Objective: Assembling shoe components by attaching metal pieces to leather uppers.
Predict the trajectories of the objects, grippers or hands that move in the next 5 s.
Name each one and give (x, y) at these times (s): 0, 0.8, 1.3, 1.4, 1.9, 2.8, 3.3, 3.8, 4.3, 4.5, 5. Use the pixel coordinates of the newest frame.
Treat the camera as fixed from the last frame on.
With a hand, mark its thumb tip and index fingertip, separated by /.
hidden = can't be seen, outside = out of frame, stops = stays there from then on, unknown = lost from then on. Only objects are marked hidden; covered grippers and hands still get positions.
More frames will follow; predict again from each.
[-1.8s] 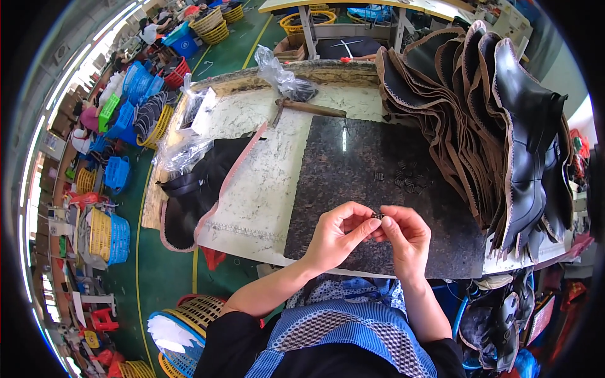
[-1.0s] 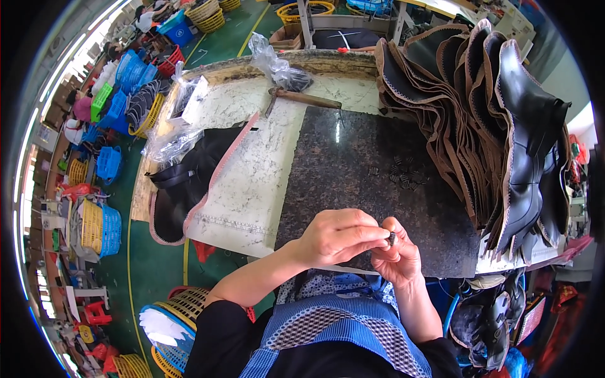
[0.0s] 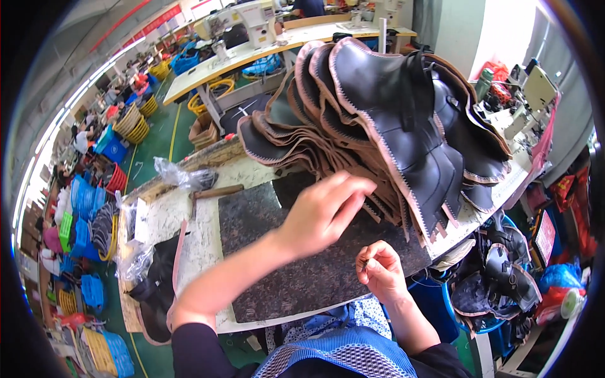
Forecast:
black leather shoe upper: (402, 128) (310, 158) (242, 284) (242, 285) (248, 276) (232, 263) (229, 259) (237, 269) (238, 269) (250, 279) (254, 273)
small metal piece: (365, 264) (327, 316) (253, 289) (252, 289) (254, 297) (259, 298) (253, 300) (256, 305) (259, 305) (264, 310) (264, 301)
left hand: (362, 201)/(371, 192) (264, 169)/(268, 146) (247, 302)/(231, 294) (247, 305)/(228, 298) (258, 309)/(235, 305) (259, 305)/(247, 300) (257, 304)/(246, 297) (262, 306)/(251, 299) (264, 309)/(253, 299) (267, 313)/(257, 298) (267, 308)/(254, 295)
right hand: (369, 263)/(367, 257) (338, 319)/(335, 314) (263, 290)/(260, 286) (261, 290)/(257, 286) (263, 297)/(258, 292) (263, 301)/(266, 296) (260, 301)/(262, 296) (267, 304)/(260, 296) (267, 304)/(273, 279) (264, 311)/(274, 262) (269, 300)/(266, 269)

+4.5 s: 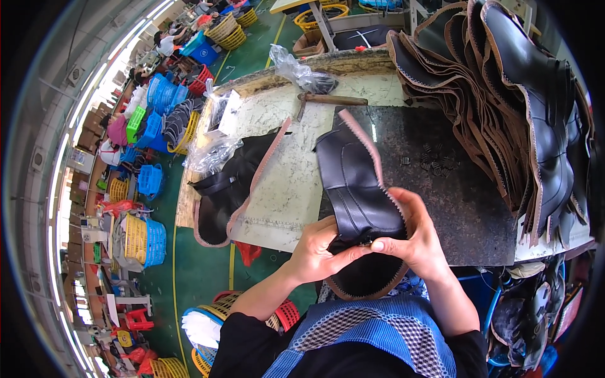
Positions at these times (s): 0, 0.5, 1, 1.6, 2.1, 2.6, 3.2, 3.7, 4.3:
black leather shoe upper: (362, 203) (371, 198) (370, 203) (386, 206) (397, 197) (405, 204) (418, 203) (408, 208) (228, 187)
small metal piece: (367, 244) (372, 233) (374, 244) (377, 233) (380, 237) (379, 234) (384, 228) (385, 229) (221, 185)
left hand: (367, 249)/(365, 228) (371, 242)/(362, 223) (375, 253)/(367, 235) (373, 243)/(366, 229) (377, 243)/(367, 227) (373, 240)/(361, 218) (377, 232)/(368, 220) (378, 235)/(372, 212) (212, 183)/(205, 168)
right hand: (371, 246)/(393, 193) (377, 235)/(392, 198) (382, 248)/(384, 236) (379, 236)/(380, 224) (381, 237)/(379, 213) (381, 238)/(384, 216) (389, 229)/(393, 215) (388, 232)/(394, 212) (391, 240)/(391, 231)

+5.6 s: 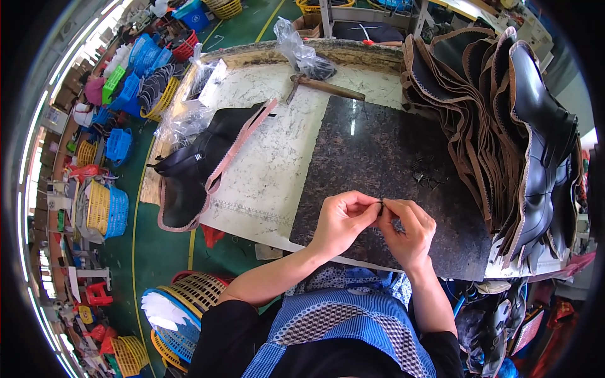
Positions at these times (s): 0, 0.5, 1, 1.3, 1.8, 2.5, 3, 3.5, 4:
black leather shoe upper: (545, 146) (545, 146) (545, 146) (545, 146) (545, 146) (526, 140) (397, 196) (391, 208) (387, 200)
small metal piece: (381, 206) (379, 213) (396, 239) (433, 252) (479, 262) (442, 293) (387, 218) (385, 227) (384, 220)
left hand: (377, 208)/(380, 203) (374, 205)/(380, 210) (390, 247)/(402, 231) (425, 259)/(435, 241) (535, 188)/(553, 193) (491, 119)/(497, 101) (373, 217)/(351, 194) (376, 231)/(357, 210) (380, 228)/(349, 214)
right hand: (386, 210)/(389, 203) (390, 222)/(386, 211) (404, 241)/(397, 235) (439, 250)/(432, 247) (481, 266)/(478, 262) (448, 292)/(450, 286) (397, 225)/(397, 218) (400, 228)/(397, 220) (388, 217)/(395, 209)

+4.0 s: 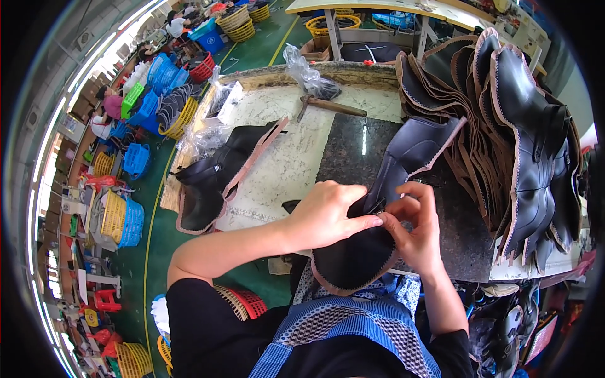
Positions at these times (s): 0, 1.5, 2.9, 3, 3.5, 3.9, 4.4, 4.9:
black leather shoe upper: (383, 198) (400, 200) (397, 204) (394, 206) (238, 144) (220, 171) stops
small metal piece: (380, 216) (374, 227) (369, 229) (366, 232) (223, 145) (222, 154) (222, 164) (222, 164)
small metal piece: hidden hidden hidden hidden hidden (420, 182) (403, 188) (384, 236)
left hand: (377, 224)/(349, 212) (368, 234)/(362, 205) (362, 237)/(369, 219) (357, 240)/(367, 222) (219, 152)/(218, 148) (264, 154)/(265, 134) (396, 194)/(401, 182) (380, 231)/(382, 234)
right hand: (385, 215)/(390, 207) (376, 229)/(381, 204) (371, 230)/(377, 210) (367, 233)/(374, 212) (374, 248)/(374, 237) (419, 184)/(423, 180) (407, 190)/(404, 191) (388, 239)/(392, 237)

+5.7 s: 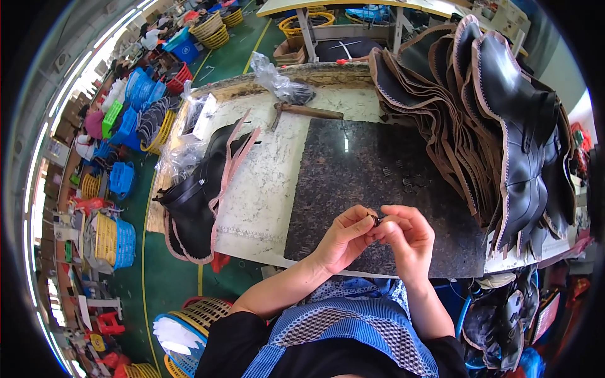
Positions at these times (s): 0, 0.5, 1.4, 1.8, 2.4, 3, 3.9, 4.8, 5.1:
black leather shoe upper: (525, 132) (525, 132) (533, 154) (529, 139) (342, 217) (348, 204) (335, 189) (332, 189) (333, 181)
small metal piece: (376, 220) (403, 236) (456, 282) (436, 282) (358, 234) (350, 231) stops
left hand: (367, 217)/(371, 214) (395, 246)/(409, 228) (526, 126)/(533, 127) (487, 82)/(498, 74) (337, 227)/(336, 213) (343, 242)/(318, 229) (344, 240)/(332, 230) (344, 238)/(333, 227) (344, 238)/(335, 222)
right hand: (387, 223)/(384, 211) (411, 236)/(404, 229) (463, 281)/(458, 275) (439, 289)/(436, 280) (371, 238)/(372, 233) (364, 233)/(361, 225) (355, 235)/(360, 226) stops

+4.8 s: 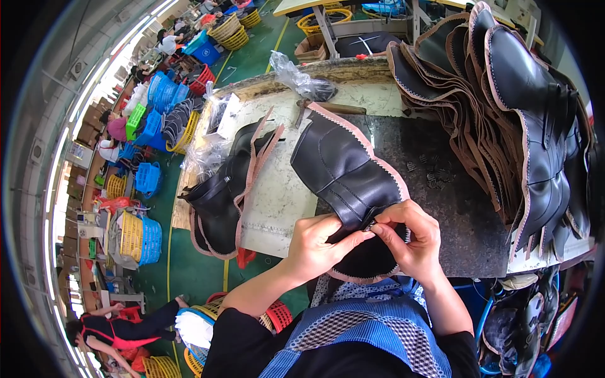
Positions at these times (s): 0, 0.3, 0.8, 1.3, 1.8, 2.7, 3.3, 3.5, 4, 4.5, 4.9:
black leather shoe upper: (354, 184) (355, 177) (367, 193) (366, 195) (363, 199) (386, 189) (390, 194) (391, 199) (243, 184) (233, 186) (221, 190)
small metal piece: (371, 225) (369, 225) (361, 232) (357, 228) (358, 226) (366, 222) (371, 225) (372, 226) (239, 173) (222, 188) (220, 188)
small metal piece: hidden hidden hidden hidden hidden hidden hidden hidden hidden (411, 167) (371, 191)
left hand: (367, 234)/(355, 223) (366, 234)/(358, 217) (362, 239)/(358, 221) (361, 233)/(356, 219) (365, 234)/(370, 210) (370, 225)/(361, 217) (378, 228)/(378, 209) (381, 230)/(380, 211) (262, 171)/(264, 163) (227, 170)/(224, 152) (351, 199)/(364, 197)
right hand: (377, 227)/(383, 221) (374, 228)/(381, 218) (369, 233)/(369, 217) (367, 231)/(371, 215) (371, 225)/(370, 200) (376, 222)/(382, 202) (382, 223)/(387, 204) (386, 225)/(396, 200) (367, 248)/(366, 218) (420, 177)/(420, 169) (384, 187)/(380, 183)

